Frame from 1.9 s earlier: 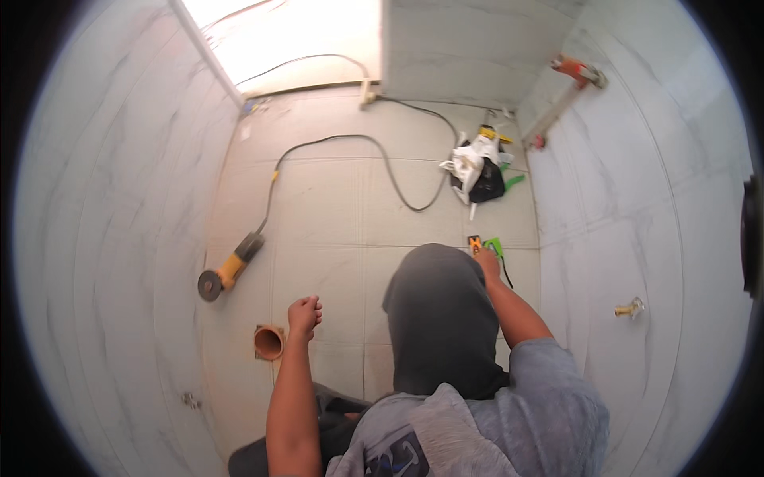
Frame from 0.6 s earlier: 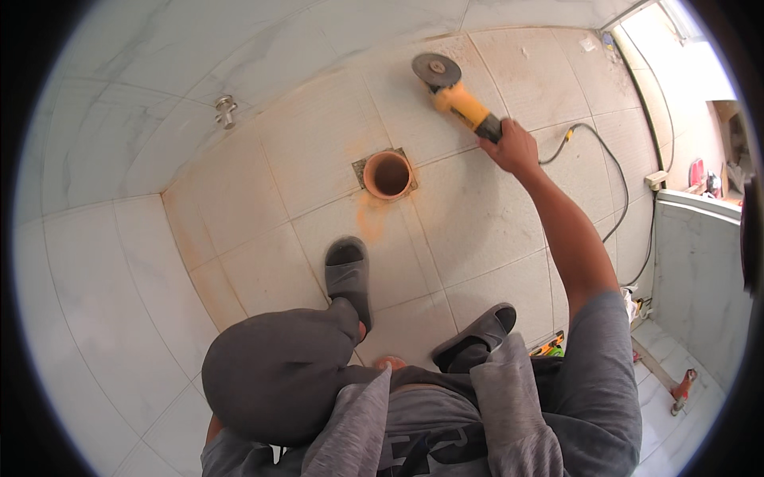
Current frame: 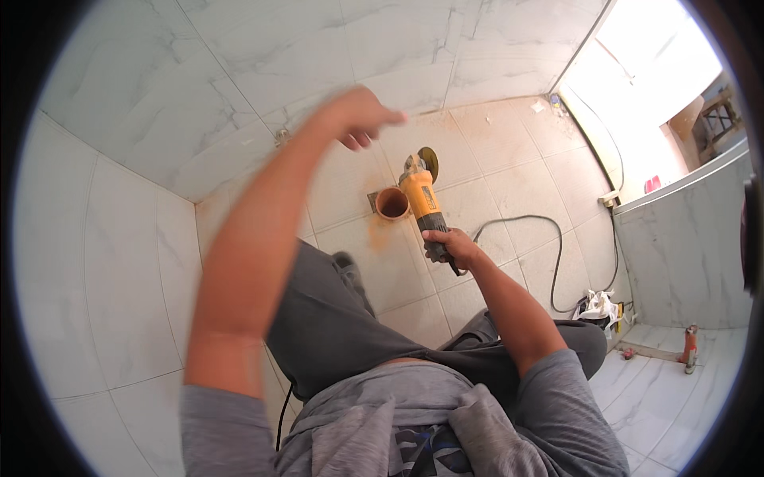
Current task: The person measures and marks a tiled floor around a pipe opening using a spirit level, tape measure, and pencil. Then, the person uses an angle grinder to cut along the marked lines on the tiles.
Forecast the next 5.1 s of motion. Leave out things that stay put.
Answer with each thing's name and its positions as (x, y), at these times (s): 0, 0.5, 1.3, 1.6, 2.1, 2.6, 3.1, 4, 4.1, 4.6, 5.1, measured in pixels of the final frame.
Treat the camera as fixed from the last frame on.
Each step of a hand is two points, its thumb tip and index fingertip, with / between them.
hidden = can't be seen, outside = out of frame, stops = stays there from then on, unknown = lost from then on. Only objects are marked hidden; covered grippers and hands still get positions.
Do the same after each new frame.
yellow and black angle grinder: (423, 198) (426, 228) (428, 225) (422, 233) (410, 229) (406, 220) (405, 216) stops
left hand: (398, 121)/(373, 128) (446, 232)/(443, 234) (455, 233)/(430, 233) (447, 243)/(425, 245) (434, 240)/(415, 243) (427, 230)/(411, 233) (426, 225)/(411, 229) stops
right hand: (424, 236)/(427, 240) (440, 273)/(448, 270) (434, 262)/(450, 246) (429, 263)/(439, 251) (415, 258)/(427, 250) (411, 248)/(424, 241) (411, 244)/(424, 239) stops

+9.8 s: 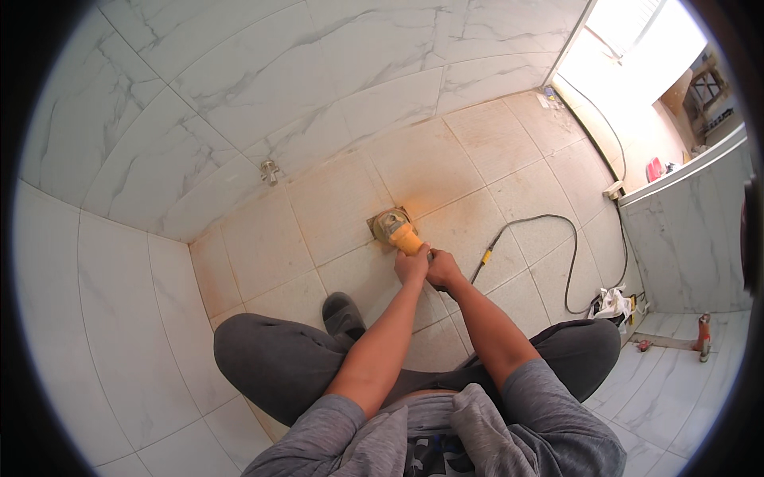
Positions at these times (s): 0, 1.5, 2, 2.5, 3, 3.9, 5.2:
yellow and black angle grinder: (405, 237) (425, 236) (412, 242) stops
left hand: (427, 243)/(410, 249) (442, 245)/(425, 245) (433, 248)/(417, 248) stops

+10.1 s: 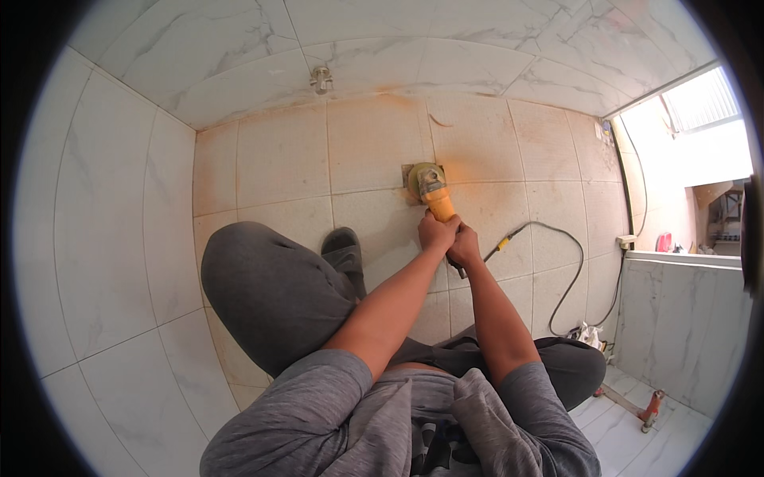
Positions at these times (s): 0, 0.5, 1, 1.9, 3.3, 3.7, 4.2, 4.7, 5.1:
yellow and black angle grinder: (439, 204) (438, 204) (436, 204) (444, 206) (443, 234) (462, 222) (463, 217) (465, 213) (466, 212)
left hand: (456, 216)/(436, 214) (455, 217)/(436, 214) (453, 218)/(434, 215) (462, 220)/(442, 214) (463, 251)/(441, 245) (477, 239)/(456, 233) (479, 235)/(458, 229) (481, 230)/(460, 227) (481, 228)/(461, 224)
right hand: (438, 233)/(450, 226) (436, 234)/(448, 225) (436, 234)/(447, 225) (441, 235)/(453, 227) (440, 265)/(453, 259) (454, 250)/(466, 245) (456, 247)/(468, 243) (459, 244)/(470, 241) (461, 241)/(472, 238)

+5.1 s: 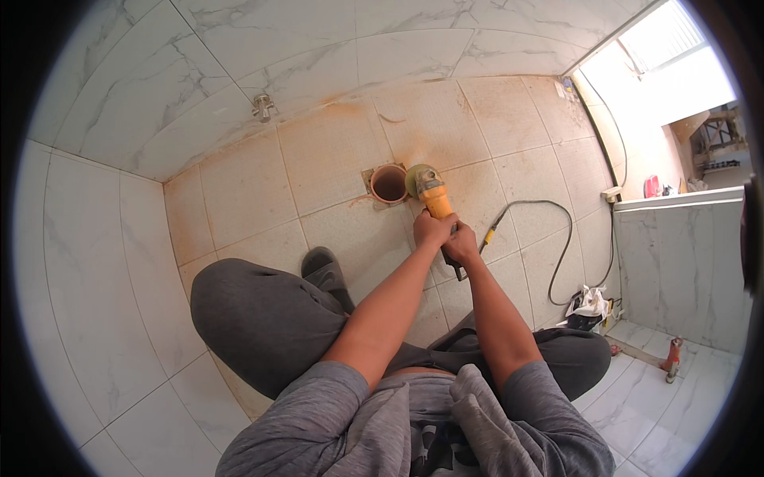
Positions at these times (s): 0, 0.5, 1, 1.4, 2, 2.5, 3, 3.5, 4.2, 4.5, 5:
yellow and black angle grinder: (437, 203) (437, 200) (437, 198) (436, 197) (431, 192) (434, 191) (432, 189) (428, 186) (420, 181) stops
left hand: (455, 216)/(435, 216) (456, 213)/(435, 213) (456, 212)/(435, 211) (455, 211)/(435, 210) (453, 206)/(431, 205) (454, 204)/(433, 204) (451, 201)/(431, 203) (449, 198)/(427, 201) (440, 193)/(420, 192) stops
right hand: (437, 234)/(448, 227) (437, 230)/(448, 224) (438, 228)/(448, 222) (437, 227)/(447, 221) (432, 223)/(444, 216) (434, 222)/(444, 215) (433, 219)/(444, 213) (430, 217)/(440, 211) (424, 211)/(434, 205) (423, 208)/(433, 202) (421, 207)/(431, 199)

